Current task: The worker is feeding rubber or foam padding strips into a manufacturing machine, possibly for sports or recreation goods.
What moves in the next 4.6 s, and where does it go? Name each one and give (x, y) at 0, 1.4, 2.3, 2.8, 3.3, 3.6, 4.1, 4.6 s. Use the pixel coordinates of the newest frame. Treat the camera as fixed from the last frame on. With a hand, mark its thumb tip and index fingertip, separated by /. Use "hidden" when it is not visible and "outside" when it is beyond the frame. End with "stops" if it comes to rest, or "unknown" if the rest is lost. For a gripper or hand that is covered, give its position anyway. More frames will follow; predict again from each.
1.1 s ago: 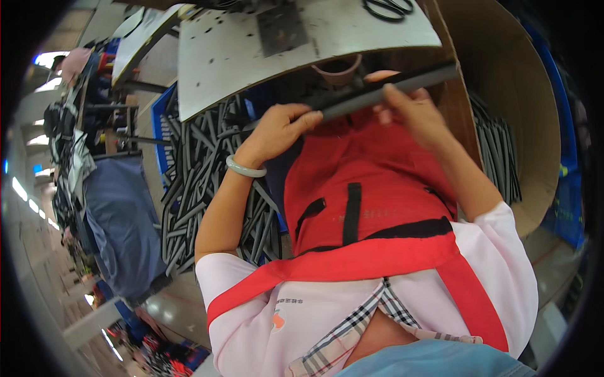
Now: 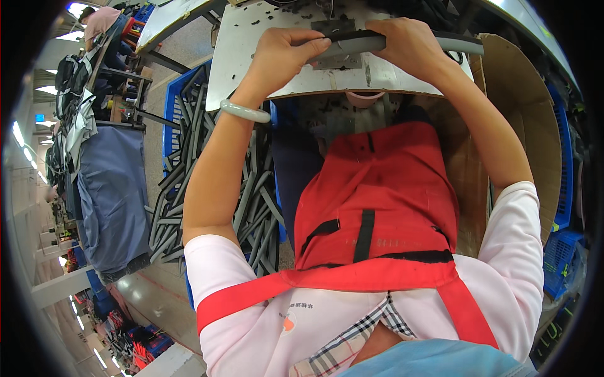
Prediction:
bunch of gray and black foam strips: (382, 42) (351, 88) (349, 33) (350, 26) (297, 34) (357, 39) (365, 70) (387, 29)
left hand: (331, 46)/(325, 41) (326, 87)/(327, 96) (311, 35)/(313, 34) (306, 26)/(311, 28) (303, 19)/(303, 30) (289, 33)/(293, 39) (319, 86)/(316, 92) (323, 40)/(319, 38)
right hand: (376, 50)/(371, 30) (361, 94)/(351, 78) (385, 39)/(386, 8) (382, 34)/(385, 3) (386, 29)/outside (386, 60)/(381, 31) (382, 79)/(367, 53) (401, 46)/(403, 5)

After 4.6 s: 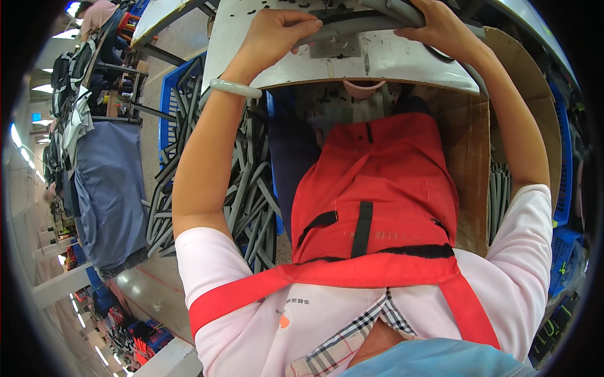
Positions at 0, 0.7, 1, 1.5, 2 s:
bunch of gray and black foam strips: (387, 17) (372, 7) (362, 12) (364, 101) (385, 40)
left hand: (320, 28)/(317, 26) (313, 7)/(315, 16) (315, 6)/(316, 14) (366, 48)/(362, 55) (317, 57)/(320, 56)
right hand: (401, 34)/outside (397, 17)/outside (402, 19)/outside (326, 136)/(322, 127) (405, 58)/(400, 16)

